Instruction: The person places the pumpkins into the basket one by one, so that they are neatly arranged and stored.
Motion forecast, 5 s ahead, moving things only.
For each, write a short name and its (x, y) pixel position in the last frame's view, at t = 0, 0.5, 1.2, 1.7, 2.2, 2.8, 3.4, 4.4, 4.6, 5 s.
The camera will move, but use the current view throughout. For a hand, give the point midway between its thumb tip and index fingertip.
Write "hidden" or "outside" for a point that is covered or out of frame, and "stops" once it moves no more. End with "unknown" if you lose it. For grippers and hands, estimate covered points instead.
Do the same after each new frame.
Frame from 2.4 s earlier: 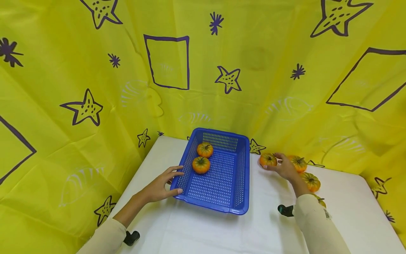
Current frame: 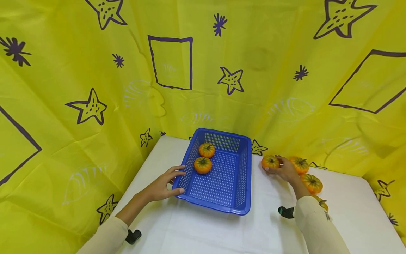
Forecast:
small orange pumpkin: (270, 164) (270, 161) (265, 151) (253, 143) (239, 141) (225, 143) (217, 148) (212, 152) (213, 152) (217, 155)
right hand: (276, 164) (275, 160) (268, 151) (258, 142) (243, 141) (229, 142) (221, 147) (215, 151) (216, 151) (221, 154)

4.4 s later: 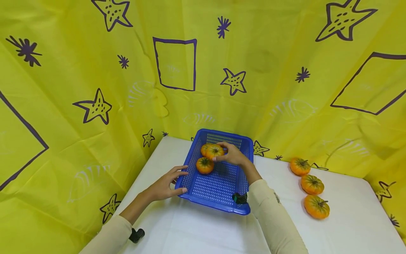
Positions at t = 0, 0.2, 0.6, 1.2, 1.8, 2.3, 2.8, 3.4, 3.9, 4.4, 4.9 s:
small orange pumpkin: (214, 152) (215, 152) (219, 155) (220, 157) (218, 159) (216, 161) (213, 163) (211, 164) (210, 165) stops
small orange pumpkin: (205, 166) (205, 166) (205, 166) (205, 166) (203, 169) (203, 173) (201, 175) (201, 178) stops
right hand: (218, 151) (219, 152) (223, 154) (223, 156) (220, 159) (219, 159) (217, 163) (215, 163) stops

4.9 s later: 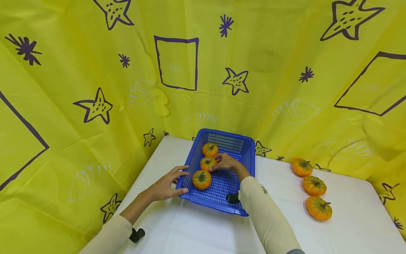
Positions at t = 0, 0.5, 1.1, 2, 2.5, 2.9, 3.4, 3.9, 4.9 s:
right hand: (215, 165) (214, 164) (213, 165) (216, 160) (227, 150) (241, 150) (264, 162) (293, 179) (336, 205)

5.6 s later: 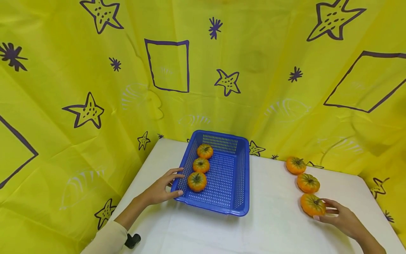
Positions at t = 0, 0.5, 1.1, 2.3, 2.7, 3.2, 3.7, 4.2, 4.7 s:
small orange pumpkin: (313, 205) (313, 205) (314, 207) (297, 185) (284, 172) (265, 157) (251, 151) (236, 146) (228, 145)
right hand: (323, 208) (320, 207) (322, 208) (307, 184) (293, 172) (272, 158) (257, 150) (243, 145) (234, 144)

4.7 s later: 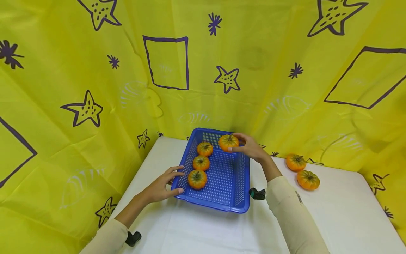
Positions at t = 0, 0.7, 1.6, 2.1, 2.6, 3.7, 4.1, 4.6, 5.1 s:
small orange pumpkin: (228, 143) (221, 146) (222, 152) stops
right hand: (234, 142) (226, 145) (226, 151) (227, 152) (227, 153) (227, 146) (229, 140) (238, 140) (268, 150)

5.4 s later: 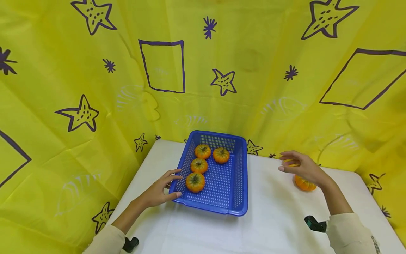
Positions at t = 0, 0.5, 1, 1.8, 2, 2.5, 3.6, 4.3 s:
small orange pumpkin: (305, 182) (305, 182) (305, 182) (306, 181) (306, 181) (306, 184) (281, 160) (257, 153)
right hand: (284, 162) (310, 169) (315, 180) (313, 180) (313, 181) (313, 182) (288, 159) (263, 151)

